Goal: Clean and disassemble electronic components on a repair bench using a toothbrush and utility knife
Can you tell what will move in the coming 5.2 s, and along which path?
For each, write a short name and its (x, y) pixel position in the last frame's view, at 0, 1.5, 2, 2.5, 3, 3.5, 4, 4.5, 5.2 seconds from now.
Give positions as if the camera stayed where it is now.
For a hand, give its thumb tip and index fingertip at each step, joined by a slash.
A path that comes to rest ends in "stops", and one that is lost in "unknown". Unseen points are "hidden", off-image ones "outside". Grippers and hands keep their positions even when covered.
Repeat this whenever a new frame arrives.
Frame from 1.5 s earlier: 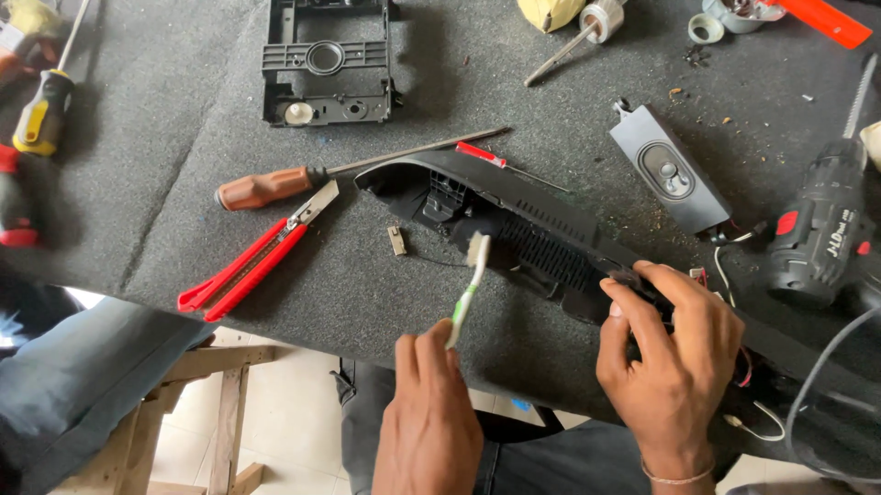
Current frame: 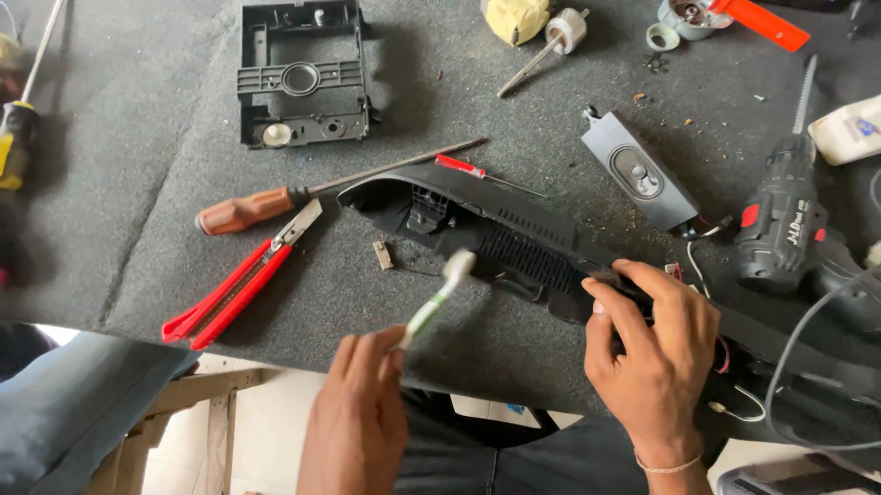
green and white toothbrush: (428, 309) (318, 294) stops
red utility knife: (242, 281) (242, 281) (254, 304) (427, 354) (458, 350) (450, 350) (455, 355) (445, 354) (420, 263)
left hand: (394, 358)/(406, 335) (273, 310)/(245, 274) (252, 324)/(230, 310) (433, 367)/(423, 317) (488, 368)/(505, 303) (487, 353)/(500, 297) (498, 358)/(505, 301) (465, 390)/(494, 303) (471, 295)/(490, 274)
right hand: (614, 295)/(587, 283) (612, 291)/(592, 283) (617, 294)/(593, 280) (656, 327)/(618, 329) (622, 328)/(592, 319) (553, 332)/(539, 290) (557, 330)/(542, 292) (558, 329)/(542, 291) (554, 335)/(530, 290)

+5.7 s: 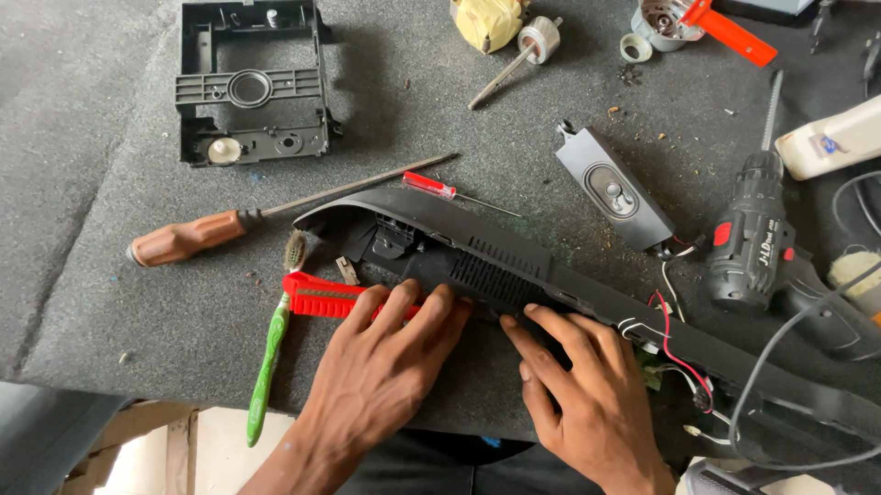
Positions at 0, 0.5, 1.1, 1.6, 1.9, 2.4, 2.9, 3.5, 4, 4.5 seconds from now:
red utility knife: (377, 302) (380, 310) (381, 315) (378, 310) (370, 322) (360, 331) (322, 346) (354, 333) (366, 334) (369, 337)
left hand: (444, 335)/(465, 299) (450, 344)/(469, 303) (452, 340)/(469, 300) (453, 333)/(468, 291) (447, 333)/(461, 290) (424, 340)/(449, 296) (360, 339)/(395, 307) (402, 342)/(422, 301) (418, 347)/(442, 306) (419, 357)/(446, 311)
right hand: (527, 363)/(504, 321) (525, 364)/(503, 322) (526, 363)/(504, 321) (528, 360)/(504, 323) (531, 358)/(509, 325) (530, 360)/(508, 324) (501, 346)/(497, 315) (479, 341)/(468, 306) (482, 359)/(475, 318) (493, 355)/(483, 305)

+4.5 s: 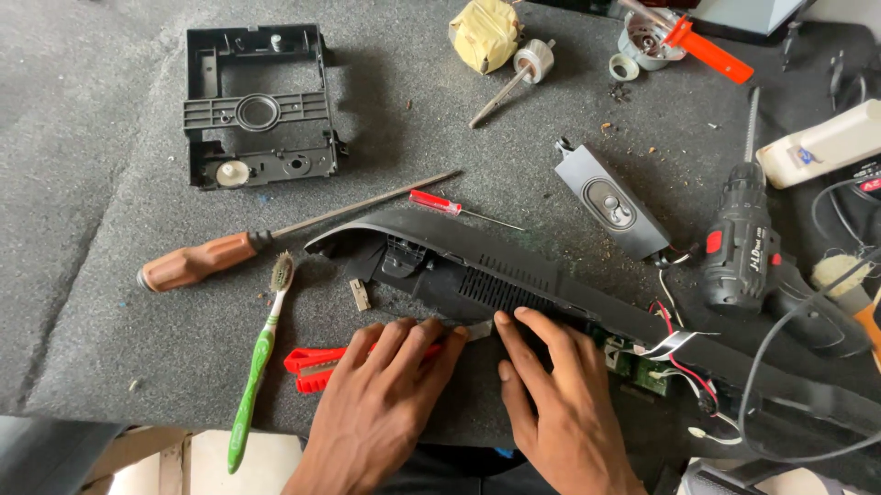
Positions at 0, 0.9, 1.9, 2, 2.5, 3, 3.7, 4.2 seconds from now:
red utility knife: (387, 353) (399, 371) (359, 412) (335, 445) outside (359, 436) (395, 369) (398, 367)
small metal plate on a thin wire: (361, 294) (361, 294) (361, 294) (361, 294) (357, 304) (491, 382) hidden hidden
left hand: (436, 371)/(461, 325) (458, 379)/(464, 324) (379, 399)/(406, 354) (355, 430)/(380, 383) (315, 462)/(326, 424) (383, 418)/(388, 372) (429, 371)/(426, 308) (434, 368)/(431, 306)
right hand: (506, 366)/(496, 318) (513, 367)/(504, 326) (505, 362)/(502, 326) (491, 352)/(495, 323) (358, 313)/(377, 327) (505, 393)/(503, 353) (509, 366)/(497, 327) (507, 366)/(497, 326)

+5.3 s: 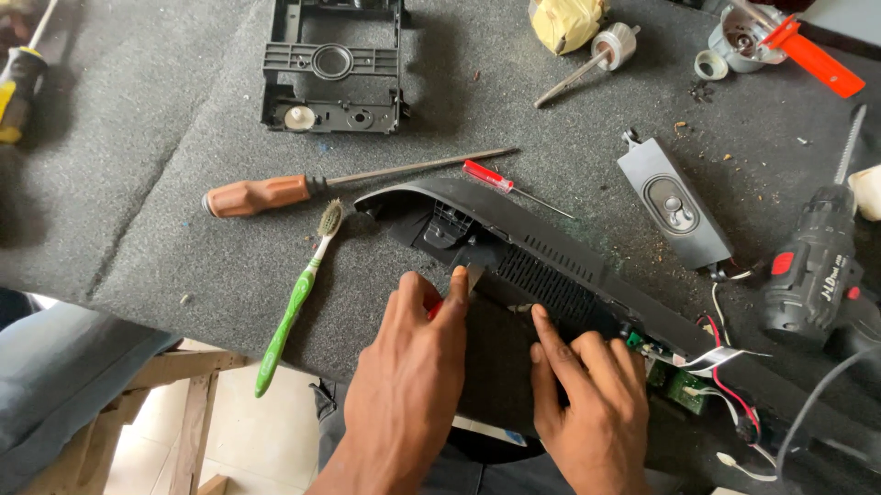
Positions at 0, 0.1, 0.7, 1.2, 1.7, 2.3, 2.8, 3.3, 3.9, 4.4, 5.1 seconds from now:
red utility knife: (427, 327) (434, 331) (445, 344) (437, 334) (441, 332) (442, 331) (446, 334) (435, 332) (435, 331) (392, 296) (401, 272)
left hand: (460, 339)/(464, 275) (464, 344)/(467, 280) (481, 354)/(486, 292) (471, 348)/(477, 282) (472, 346)/(475, 279) (472, 343)/(475, 277) (470, 353)/(477, 278) (471, 335)/(476, 281) (481, 325)/(479, 278) (457, 320)/(489, 280) (443, 305)/(479, 276)

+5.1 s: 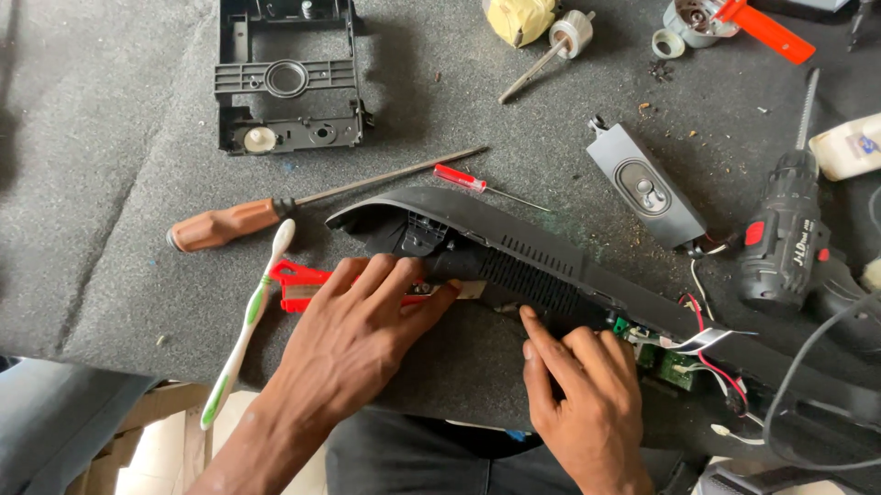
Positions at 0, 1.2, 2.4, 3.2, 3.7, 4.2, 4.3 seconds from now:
left hand: (423, 318)/(456, 283) (424, 311)/(464, 274) stops

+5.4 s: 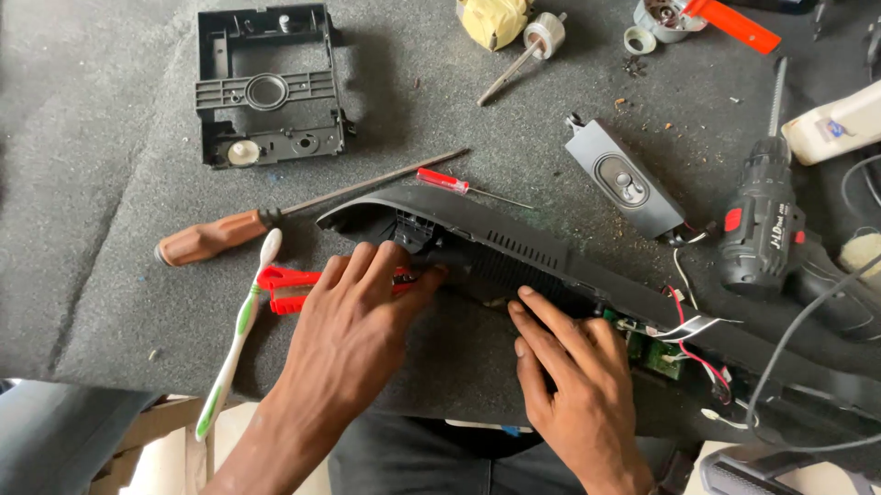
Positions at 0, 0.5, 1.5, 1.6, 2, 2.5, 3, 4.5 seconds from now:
red utility knife: (363, 286) (360, 283) (365, 273) (366, 272) (366, 282) (382, 303) (383, 298) (380, 308)
left hand: (406, 309)/(443, 274) (397, 308)/(444, 273) (390, 307)/(448, 269) (397, 301)/(448, 269) (413, 299)/(442, 264) (422, 325)/(461, 286) (428, 329)/(465, 283) (420, 326)/(460, 284)

